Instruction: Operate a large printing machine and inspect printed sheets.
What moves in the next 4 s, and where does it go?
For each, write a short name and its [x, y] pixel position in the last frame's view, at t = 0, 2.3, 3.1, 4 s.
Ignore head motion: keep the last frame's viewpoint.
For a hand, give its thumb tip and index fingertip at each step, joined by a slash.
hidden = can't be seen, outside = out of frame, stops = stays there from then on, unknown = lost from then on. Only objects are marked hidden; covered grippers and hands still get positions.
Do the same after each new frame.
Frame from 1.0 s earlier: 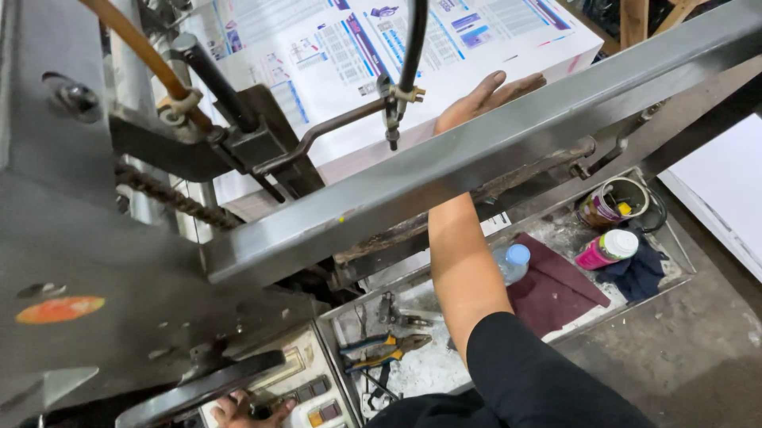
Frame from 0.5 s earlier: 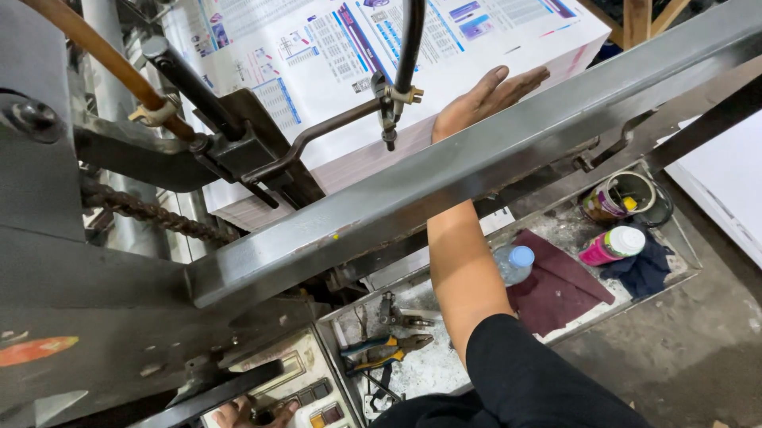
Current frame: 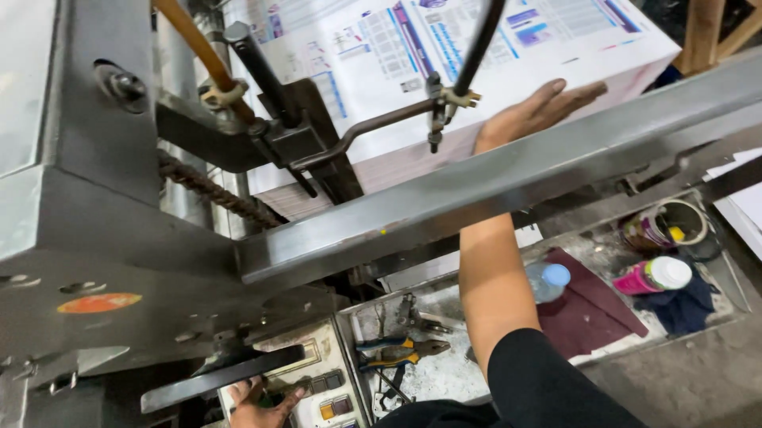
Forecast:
left hand: [296, 412]/[256, 392] [263, 394]/[229, 385] [276, 395]/[231, 396] outside
right hand: [560, 91]/[604, 87] [510, 177]/[518, 142] [316, 385]/[344, 330] [307, 395]/[356, 336]

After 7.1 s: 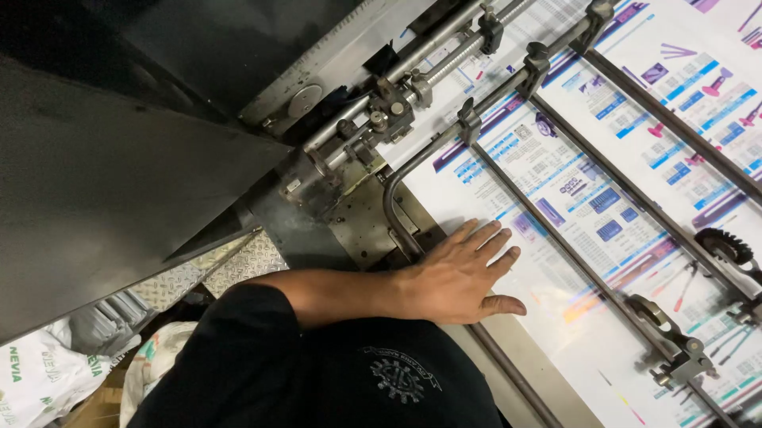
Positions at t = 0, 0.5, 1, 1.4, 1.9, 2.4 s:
left hand: [519, 313]/[512, 249] [527, 349]/[534, 279] [478, 358]/[498, 320] [422, 341]/[425, 321] [385, 299]/[381, 284] [388, 303]/[384, 289]

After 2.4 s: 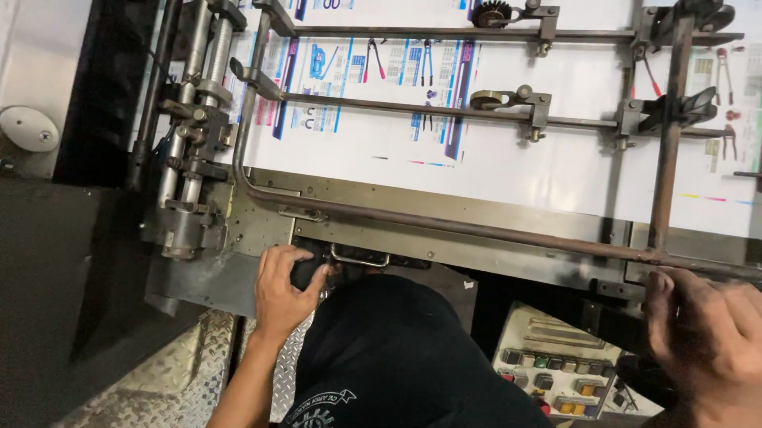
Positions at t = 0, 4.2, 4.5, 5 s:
left hand: [324, 265]/[307, 254] [328, 293]/[314, 285] [329, 298]/[317, 293] [407, 324]/[397, 315]

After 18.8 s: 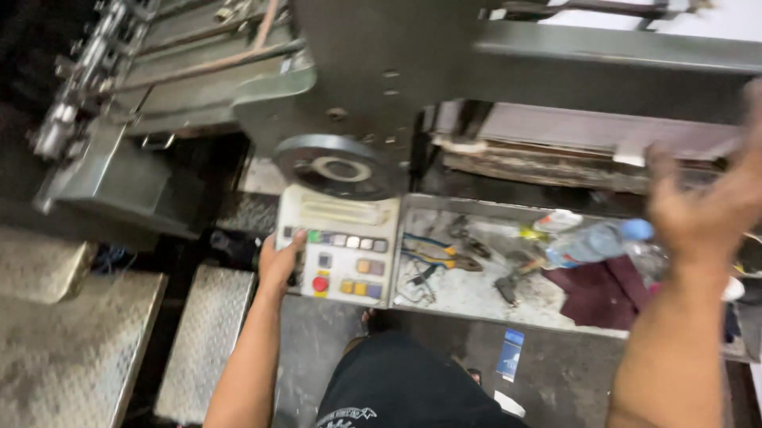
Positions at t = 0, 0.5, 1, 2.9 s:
left hand: [303, 234]/[296, 232] [567, 324]/[547, 300] outside unknown
right hand: [660, 163]/[747, 108] outside outside outside

